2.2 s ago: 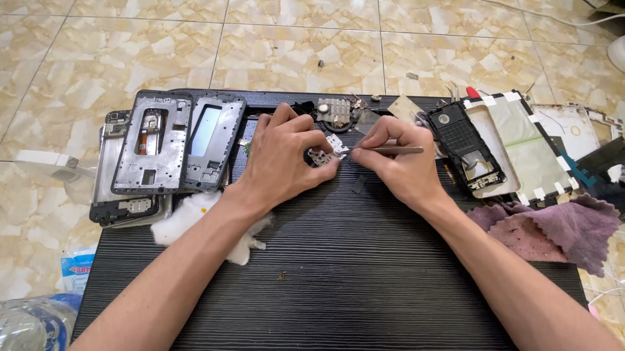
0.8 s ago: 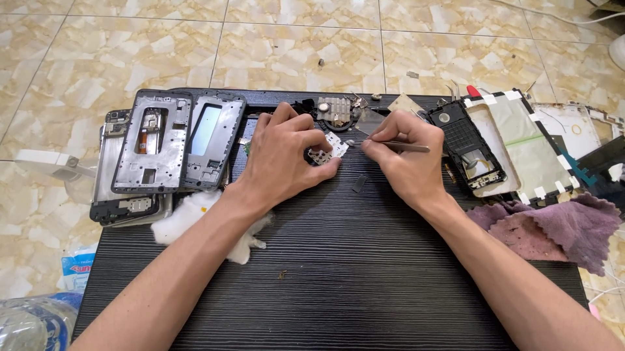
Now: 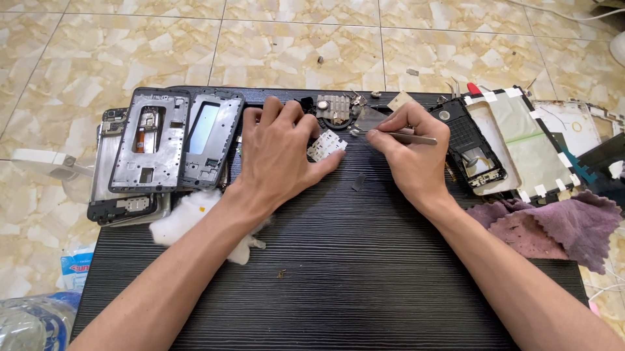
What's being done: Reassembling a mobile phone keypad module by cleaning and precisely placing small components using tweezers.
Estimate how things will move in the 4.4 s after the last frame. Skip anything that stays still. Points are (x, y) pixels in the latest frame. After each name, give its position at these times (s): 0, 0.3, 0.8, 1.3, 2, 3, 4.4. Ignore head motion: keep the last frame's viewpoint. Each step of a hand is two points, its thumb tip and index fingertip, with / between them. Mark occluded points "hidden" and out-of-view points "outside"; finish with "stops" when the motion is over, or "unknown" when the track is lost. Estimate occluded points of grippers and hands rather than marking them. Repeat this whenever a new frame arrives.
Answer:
metal tweezers: (396, 137) (399, 134) (400, 134) (399, 133) (404, 131) (383, 145) (367, 166)
small white keypad membrane: (326, 147) (325, 146) (324, 139) (334, 145) (331, 135) (336, 149) hidden
left hand: (341, 152)/(310, 139) (333, 155)/(314, 141) (330, 151)/(319, 124) (333, 151)/(336, 148) (333, 151)/(326, 136) (333, 155)/(326, 129) (344, 130)/(355, 145)
right hand: (373, 130)/(384, 129) (374, 129)/(384, 126) (373, 129)/(385, 126) (374, 127)/(387, 125) (377, 124)/(391, 125) (354, 145)/(363, 140) (343, 151)/(350, 157)

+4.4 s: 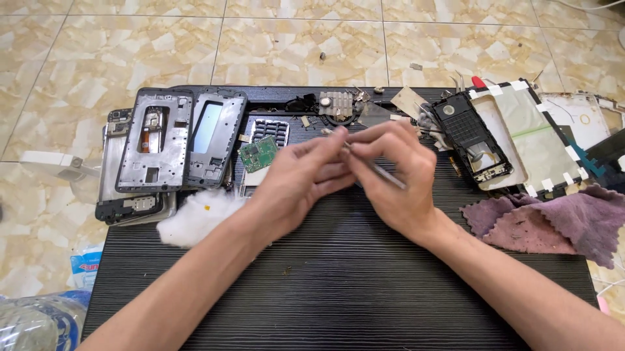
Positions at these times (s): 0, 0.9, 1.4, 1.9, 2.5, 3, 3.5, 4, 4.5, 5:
metal tweezers: (369, 163) (330, 157) (293, 137) (287, 133) (274, 131) (275, 130) (275, 130) (275, 130) (306, 139) (330, 139)
small white keypad membrane: hidden (342, 140) (303, 118) (294, 114) (278, 108) (278, 107) (282, 107) (281, 107) (315, 122) (344, 130)
purple cleaning cloth: (549, 223) (533, 229) (454, 214) (431, 206) (392, 175) (419, 166) (428, 176) (423, 161) (441, 166) (438, 167)
clear plastic film square: (375, 115) (375, 115) (375, 115) (375, 115) (375, 115) (376, 110) (391, 104) stops
left hand: (345, 128)/(357, 142) (325, 125)/(337, 136) (283, 108)/(296, 114) (276, 105)/(290, 111) (260, 107)/(276, 110) (260, 106)/(275, 109) (263, 106)/(278, 110) (263, 106)/(277, 108) (302, 112)/(313, 117) (334, 125)/(341, 126)
right hand: (345, 149)/(352, 155) (426, 222)/(421, 224) (355, 232)/(351, 221) (357, 225)/(349, 209) (309, 194)/(296, 163) (344, 170)/(334, 136) (355, 184)/(340, 159) (349, 164)/(348, 130) (371, 147)/(374, 125) (334, 159)/(344, 144)

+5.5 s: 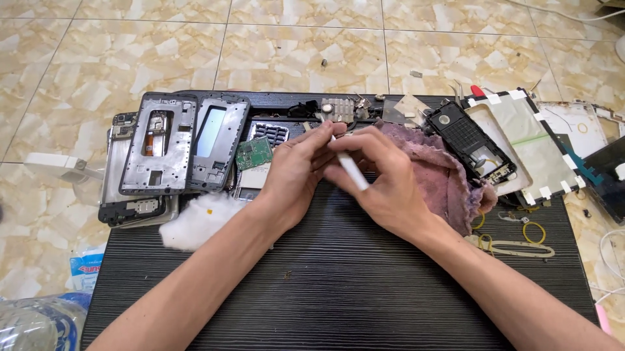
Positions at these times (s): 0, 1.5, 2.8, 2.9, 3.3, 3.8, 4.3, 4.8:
metal tweezers: (343, 156) (372, 163) (371, 162) (374, 162) (366, 154) (366, 157) (361, 157) (362, 152)
left hand: (330, 123)/(342, 124) (334, 151)/(339, 146) (331, 163)/(330, 149) (332, 164)/(329, 163) (332, 169)/(331, 169) (330, 167)/(330, 165) (332, 168)/(331, 169) (334, 169)/(330, 171)
right hand: (325, 169)/(329, 141) (354, 152)/(352, 148) (355, 162)/(361, 158) (357, 158)/(363, 157) (349, 150)/(356, 149) (348, 155)/(355, 152) (343, 154)/(349, 154) (349, 151)/(354, 150)

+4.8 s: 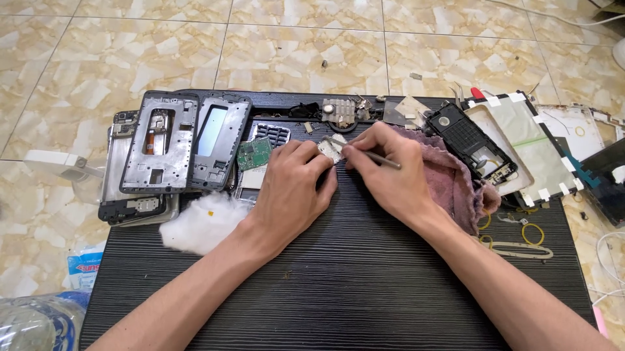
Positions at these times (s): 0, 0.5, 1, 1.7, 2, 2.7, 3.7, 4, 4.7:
metal tweezers: (362, 152) (361, 155) (371, 154) (372, 152) (374, 158) (373, 154) (368, 149) (379, 145) (380, 151)
right hand: (350, 150)/(355, 150) (348, 151)/(351, 151) (356, 149)/(358, 152) (357, 147)/(362, 152) (355, 151)/(362, 154) (356, 150)/(362, 152) (354, 146)/(360, 147) (358, 146)/(368, 144) (357, 155)/(368, 148)

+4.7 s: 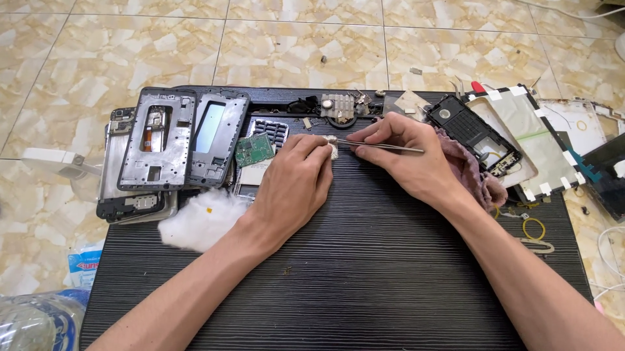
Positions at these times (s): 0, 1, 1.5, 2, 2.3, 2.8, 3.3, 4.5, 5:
metal tweezers: (380, 146) (383, 144) (384, 143) (386, 145) (379, 144) (386, 151) (383, 154) (386, 150) (394, 141)
right hand: (356, 151)/(367, 143) (356, 151)/(368, 143) (360, 147)/(370, 141) (360, 146)/(372, 144) (355, 142)/(366, 141) (359, 148)/(372, 149) (356, 152)/(368, 152) (361, 146)/(373, 147) (373, 136)/(383, 139)

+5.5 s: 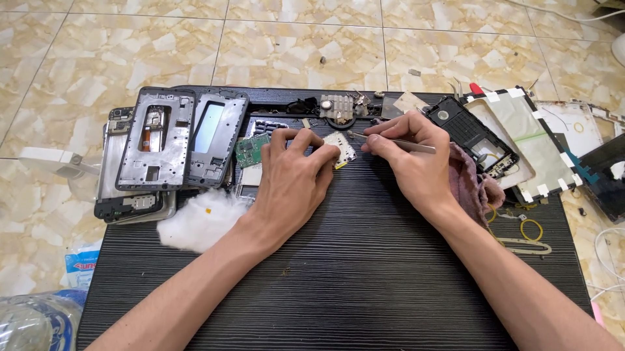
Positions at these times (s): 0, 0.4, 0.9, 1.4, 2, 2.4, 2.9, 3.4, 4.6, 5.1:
metal tweezers: (393, 142) (393, 141) (388, 150) (387, 145) (377, 147) stops
right hand: (373, 139)/(382, 141) (372, 138)/(383, 140) (362, 147)/(374, 148) (360, 141)/(372, 142) (353, 146)/(364, 143) (354, 142)/(364, 140) (348, 147)/(361, 143) (350, 147)/(362, 146) (352, 147)/(365, 142) (354, 146)/(366, 142)

